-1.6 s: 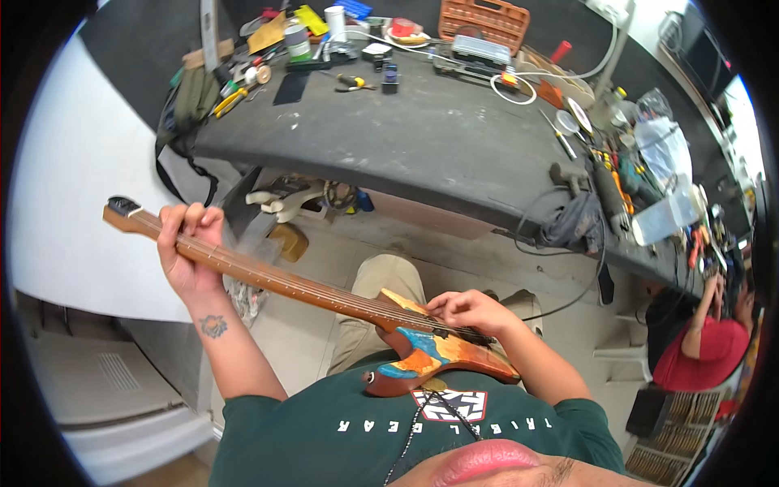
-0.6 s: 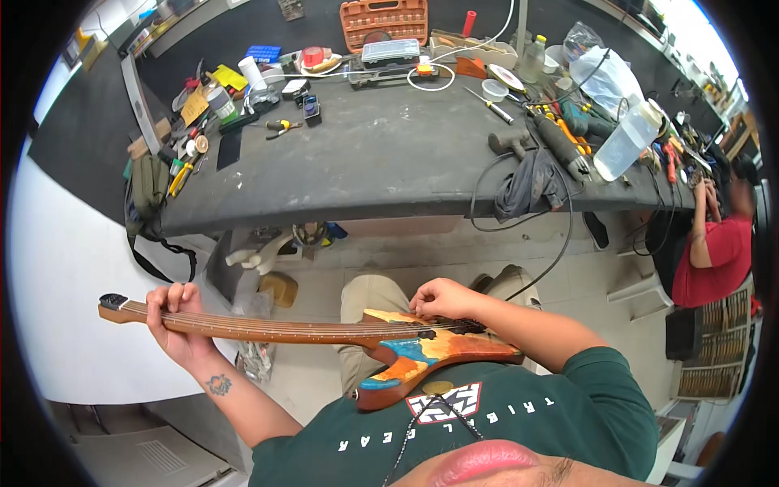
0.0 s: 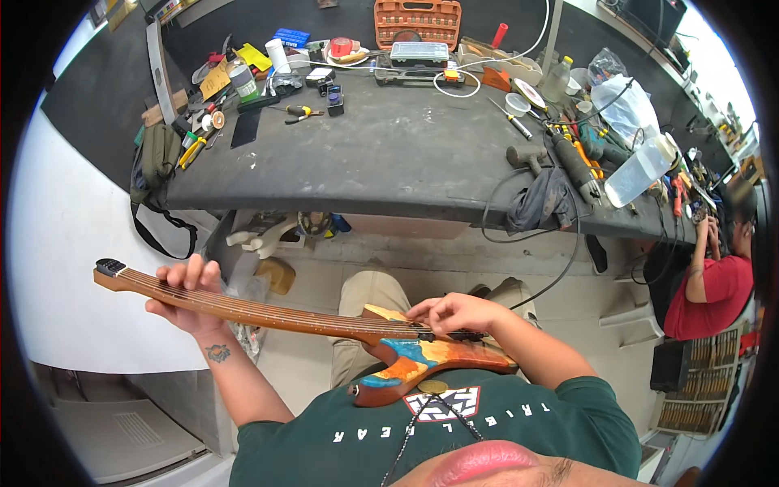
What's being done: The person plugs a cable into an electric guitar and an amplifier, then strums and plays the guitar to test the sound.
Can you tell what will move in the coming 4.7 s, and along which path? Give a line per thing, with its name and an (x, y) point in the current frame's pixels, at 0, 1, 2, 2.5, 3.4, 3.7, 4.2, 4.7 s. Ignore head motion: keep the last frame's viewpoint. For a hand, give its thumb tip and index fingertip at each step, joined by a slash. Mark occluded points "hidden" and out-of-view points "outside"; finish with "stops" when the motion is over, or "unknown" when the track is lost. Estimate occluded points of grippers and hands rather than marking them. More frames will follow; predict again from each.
left hand: (149, 308)/(162, 283) (156, 309)/(169, 296) (168, 317)/(193, 302) (180, 321)/(209, 306) (190, 316)/(214, 298) (189, 311)/(217, 292) stops
right hand: (438, 330)/(444, 332) (435, 329)/(431, 327) (441, 319)/(443, 325) (435, 318)/(432, 322) (429, 312)/(422, 315) (426, 313)/(412, 317) (426, 320)/(427, 324) (426, 315)/(419, 318)

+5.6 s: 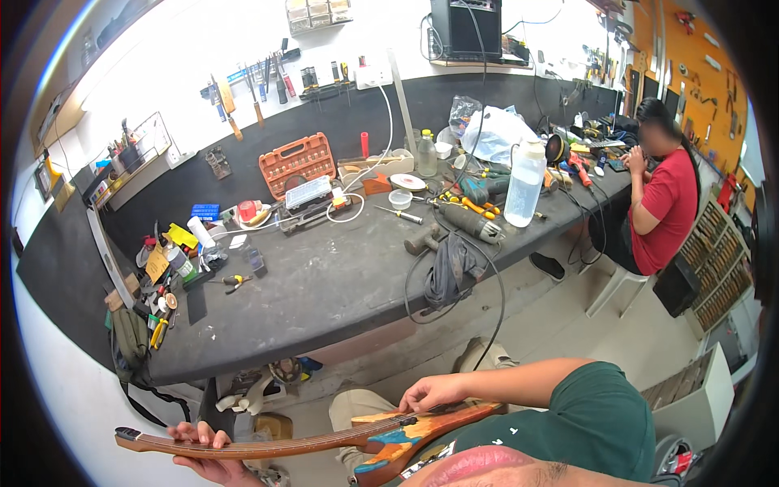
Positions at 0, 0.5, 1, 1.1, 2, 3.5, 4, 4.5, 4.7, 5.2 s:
left hand: (177, 457)/(185, 442) (177, 455)/(188, 443) (176, 452)/(190, 438) (177, 453)/(182, 425) (183, 469)/(186, 443) (157, 456)/(157, 443) (328, 436)/(316, 433) (319, 429)/(314, 430) stops
right hand: (415, 408)/(406, 413) (411, 402)/(404, 407) (418, 394)/(415, 398) (422, 394)/(425, 399) (420, 394)/(423, 396) (398, 390)/(401, 396) (415, 342)/(415, 342) (505, 269)/(505, 271) (512, 275)/(514, 276) (508, 259)/(510, 258)

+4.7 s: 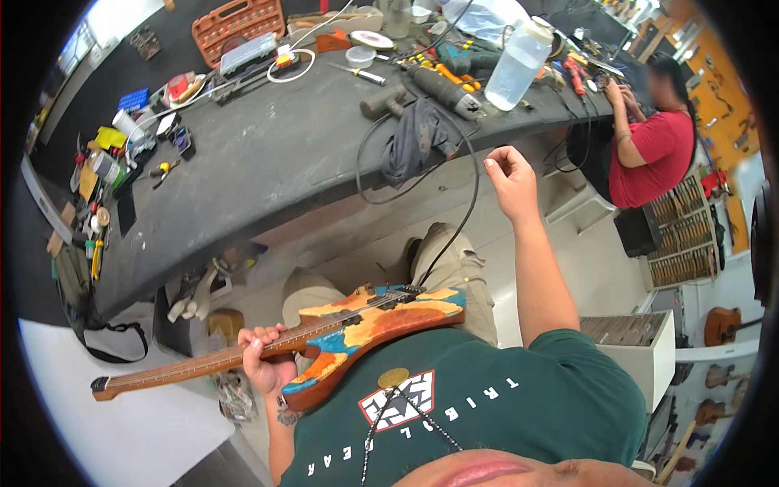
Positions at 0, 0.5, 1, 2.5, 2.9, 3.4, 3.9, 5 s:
multicolored headless electric guitar: (316, 335) (308, 337) (308, 332) (263, 285) (255, 268) (256, 282) (199, 282) (53, 266)
black instrument cable: (470, 144) (470, 144) (470, 144) (470, 144) (470, 144) (470, 144) (470, 144) (444, 141)
left hand: (258, 341)/(255, 342) (257, 339)/(253, 341) (250, 335)/(247, 337) (166, 285)/(146, 315) (135, 286)/(120, 324) (144, 304)/(133, 338) (122, 302)/(104, 329) unknown
right hand: (490, 161)/(491, 161) (486, 141)/(488, 141) (464, 86)/(468, 82) outside outside unknown

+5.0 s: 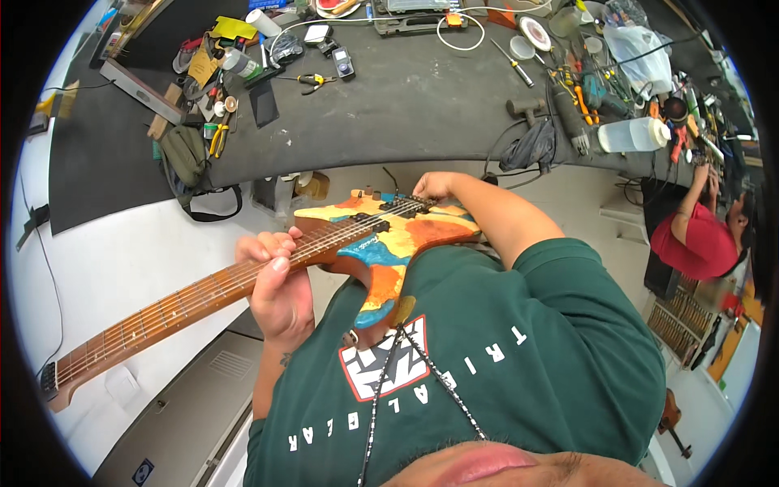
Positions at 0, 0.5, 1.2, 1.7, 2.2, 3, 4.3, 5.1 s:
multicolored headless electric guitar: (329, 243) (327, 243) (320, 224) (344, 193) (417, 123) (416, 123) (388, 135) (327, 150)
black instrument cable: (554, 140) (552, 143) (561, 155) (563, 136) (558, 128) stops
left hand: (285, 260)/(264, 252) (273, 264)/(252, 256) (218, 254)/(201, 246) (240, 206)/(213, 211) (362, 137)/(329, 130) (411, 130)/(370, 117) (414, 149)/(391, 120) (209, 155)/(219, 160)
right hand: (416, 203)/(415, 205) (418, 187)/(417, 191) (441, 195)/(441, 194) (604, 49)/(611, 46) (475, 126)/(470, 123) (384, 99)/(386, 99) (480, 169)/(472, 153) (469, 120)/(456, 104)

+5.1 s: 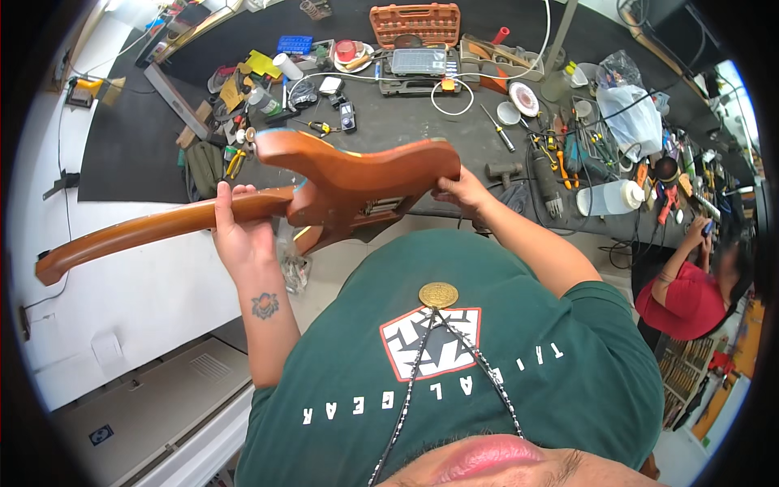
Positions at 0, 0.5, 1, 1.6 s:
multicolored headless electric guitar: (310, 198) (301, 203) (355, 201) (360, 186)
left hand: (221, 188)/(228, 193) (223, 202)/(231, 198) (306, 194)/(313, 196) (326, 177)/(327, 182)
right hand: (438, 181)/(433, 166) (429, 154)/(432, 165) (450, 156)/(472, 176) (459, 147)/(481, 169)

